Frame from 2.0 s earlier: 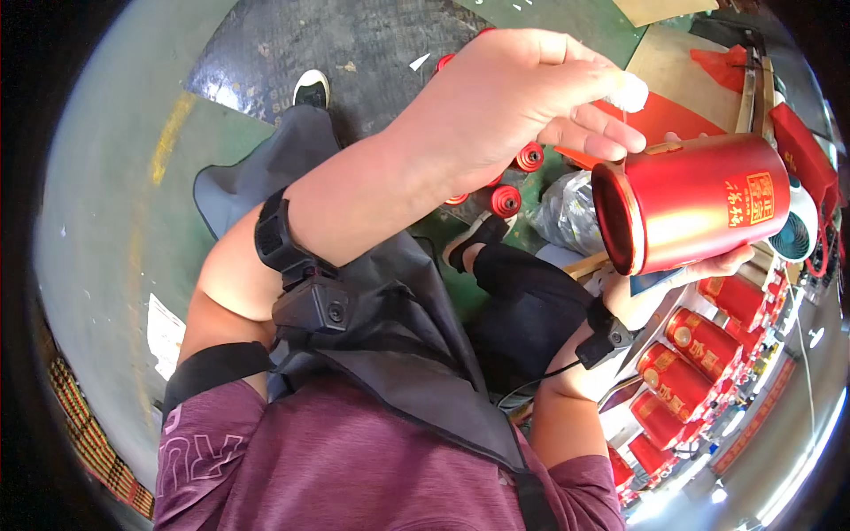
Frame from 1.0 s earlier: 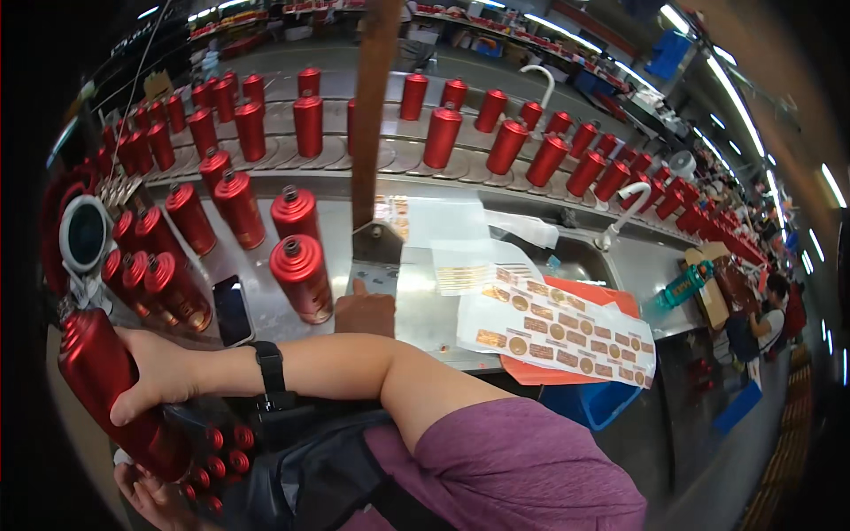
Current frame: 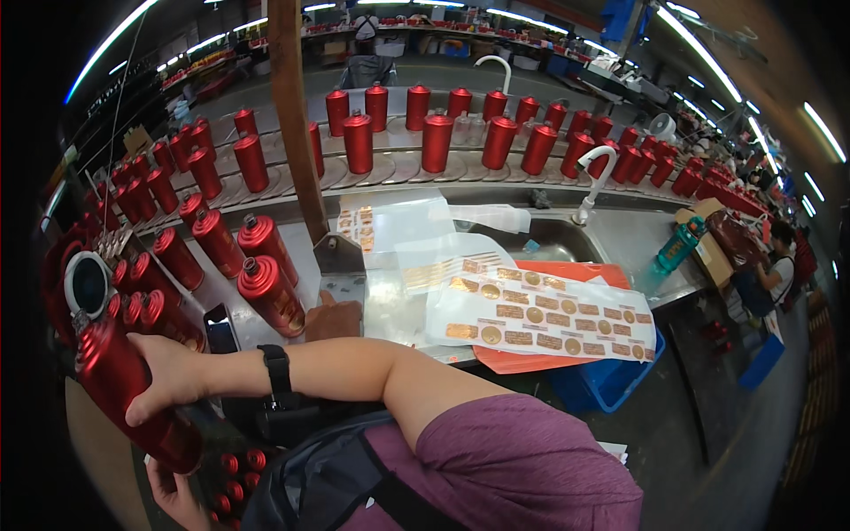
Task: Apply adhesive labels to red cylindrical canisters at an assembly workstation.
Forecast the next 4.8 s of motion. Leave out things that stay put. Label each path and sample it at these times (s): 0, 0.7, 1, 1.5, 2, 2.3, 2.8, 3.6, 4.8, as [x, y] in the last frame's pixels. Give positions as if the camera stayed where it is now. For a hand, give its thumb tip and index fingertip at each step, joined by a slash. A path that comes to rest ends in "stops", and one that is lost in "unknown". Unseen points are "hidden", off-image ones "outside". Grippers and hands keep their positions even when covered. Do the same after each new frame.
red canister with gold labels: [133, 392] [150, 395] [145, 368] [101, 409] [126, 464] [131, 479] [135, 503] [147, 519] [144, 507]
dark blue scraper card: hidden hidden hidden [141, 415] [156, 465] [159, 479] [161, 489] [168, 489] [169, 482]
long clear film strip: hidden [182, 486] [175, 471] [182, 519] hidden hidden hidden hidden hidden
left hand: [175, 461]/[154, 440] [183, 494]/[180, 490] [169, 488]/[171, 482] outside outside unknown
right hand: [139, 425]/[110, 352] [141, 368]/[120, 375] [140, 321]/[107, 355] [91, 383]/[97, 392] [111, 449]/[112, 443] [115, 463]/[114, 464] [123, 477]/[119, 475] [123, 473]/[130, 483] [122, 470]/[129, 467]

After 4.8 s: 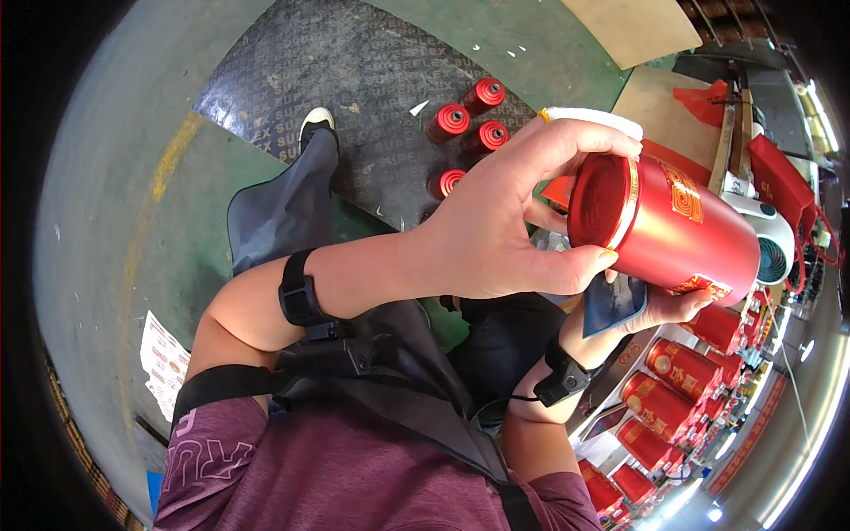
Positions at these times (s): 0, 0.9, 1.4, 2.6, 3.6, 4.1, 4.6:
dark blue scraper card: [614, 303] [617, 316] [618, 319] [608, 315] stops
left hand: [590, 257]/[631, 152] [586, 273]/[647, 164] [605, 276]/[639, 156] [604, 226]/[622, 143] [605, 224]/[619, 145] stops
right hand: [713, 298]/[686, 219] [718, 298]/[691, 222] [711, 325]/[697, 239] [705, 348]/[694, 234] [712, 326]/[700, 235] [706, 339]/[699, 233] [711, 324]/[700, 233]

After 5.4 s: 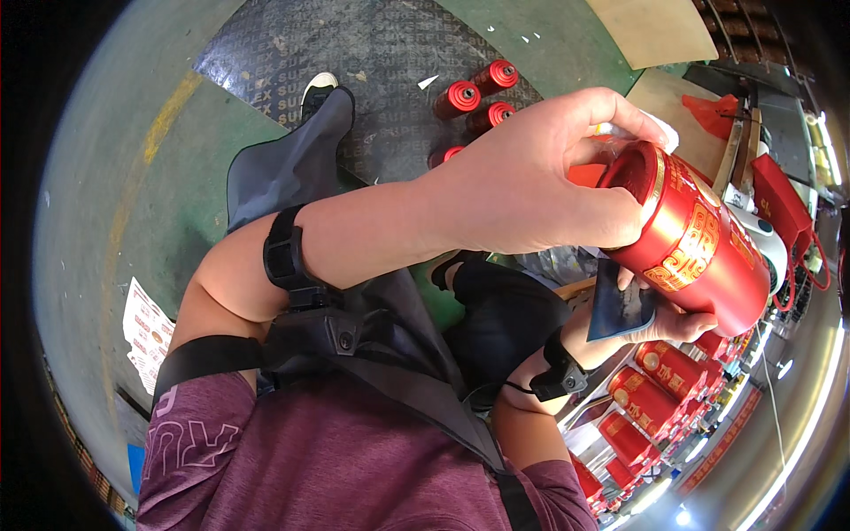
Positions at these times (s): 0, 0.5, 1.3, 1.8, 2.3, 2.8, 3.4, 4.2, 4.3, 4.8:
red canister with gold labels: [688, 238] [689, 237] [688, 236] [688, 236] [685, 235] [687, 240] [687, 241] [676, 248] [679, 252] [676, 258]

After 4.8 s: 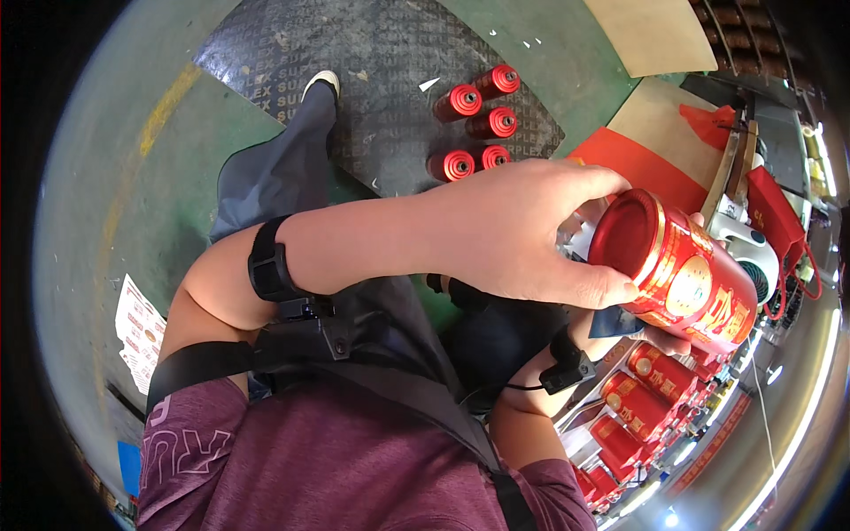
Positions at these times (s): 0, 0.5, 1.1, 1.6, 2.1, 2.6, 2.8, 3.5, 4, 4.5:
red canister with gold labels: [675, 271] [672, 252] [671, 249] [669, 251] [666, 241] [666, 237] [661, 233] [669, 243] stops
left hand: [605, 301]/[622, 193] [600, 285]/[648, 187] [617, 263]/[636, 176] [595, 266]/[666, 199] [613, 263]/[629, 171] [598, 250]/[630, 162] [595, 251]/[625, 159] [601, 281]/[644, 178] [617, 259]/[627, 170] [619, 255]/[625, 174]
right hand: [683, 366]/[707, 240] [709, 346]/[696, 246] [712, 336]/[709, 255] [705, 323]/[694, 246] [708, 310]/[697, 246] [716, 303]/[706, 248] [717, 295]/[707, 251] [716, 316]/[700, 249] stops

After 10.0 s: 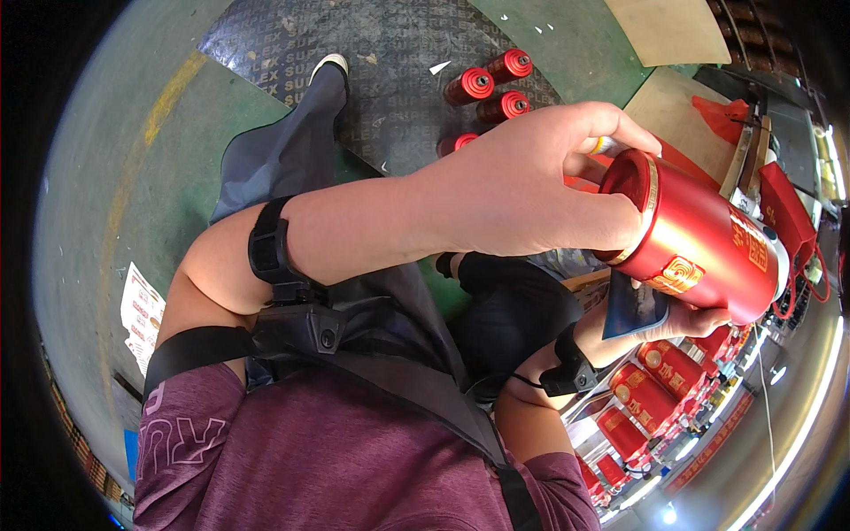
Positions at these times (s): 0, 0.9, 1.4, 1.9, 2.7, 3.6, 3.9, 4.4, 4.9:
left hand: [640, 232]/[646, 163] [638, 231]/[643, 161] [640, 232]/[645, 160] [643, 231]/[647, 159] [641, 233]/[643, 161] [617, 258]/[621, 178] [620, 251]/[621, 175] [620, 221]/[625, 175] [639, 201]/[637, 162]
right hand: [731, 317]/[722, 248] [732, 317]/[722, 249] [730, 317]/[720, 247] [733, 313]/[723, 262] [732, 314]/[727, 260] [727, 324]/[717, 258] [718, 319]/[722, 268] [721, 315]/[726, 266] [723, 306]/[718, 249]

